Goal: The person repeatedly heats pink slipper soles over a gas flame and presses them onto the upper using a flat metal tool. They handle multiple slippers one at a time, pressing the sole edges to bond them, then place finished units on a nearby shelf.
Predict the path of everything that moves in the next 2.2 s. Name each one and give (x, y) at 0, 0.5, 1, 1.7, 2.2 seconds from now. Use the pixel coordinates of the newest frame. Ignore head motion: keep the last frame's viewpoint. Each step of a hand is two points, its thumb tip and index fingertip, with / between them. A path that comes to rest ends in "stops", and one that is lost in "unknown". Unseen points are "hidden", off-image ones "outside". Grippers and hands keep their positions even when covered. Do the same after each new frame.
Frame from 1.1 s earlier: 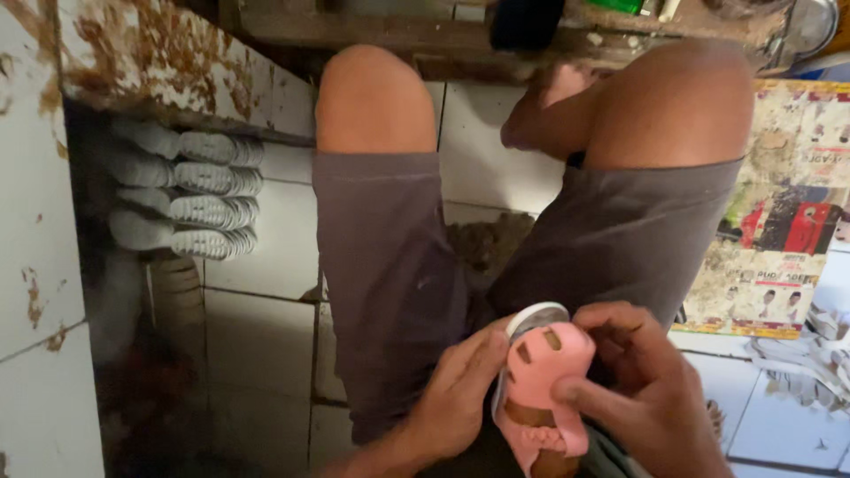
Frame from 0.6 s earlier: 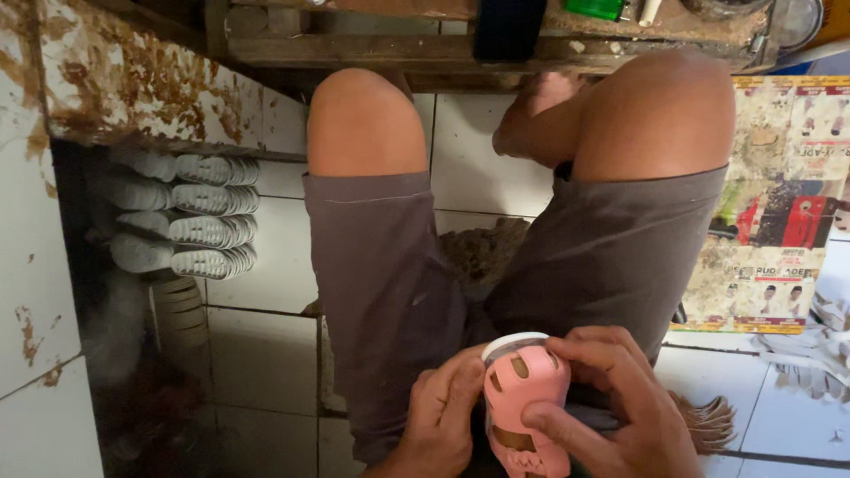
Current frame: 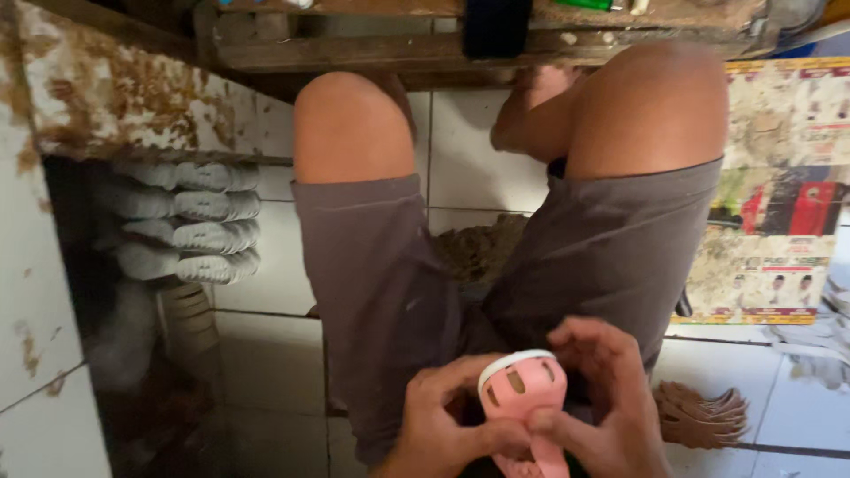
pink slipper with white sole: (526, 414) (511, 265) (510, 130) (505, 236) (482, 324)
left hand: (519, 436)/(513, 368) (493, 282)/(474, 187) (529, 171)/(513, 51) (546, 283)/(533, 213) (438, 300)/(476, 221)
right hand: (536, 418)/(564, 324) (500, 357)/(521, 269) (560, 168)/(578, 103) (573, 265)/(506, 269) (536, 354)/(545, 257)

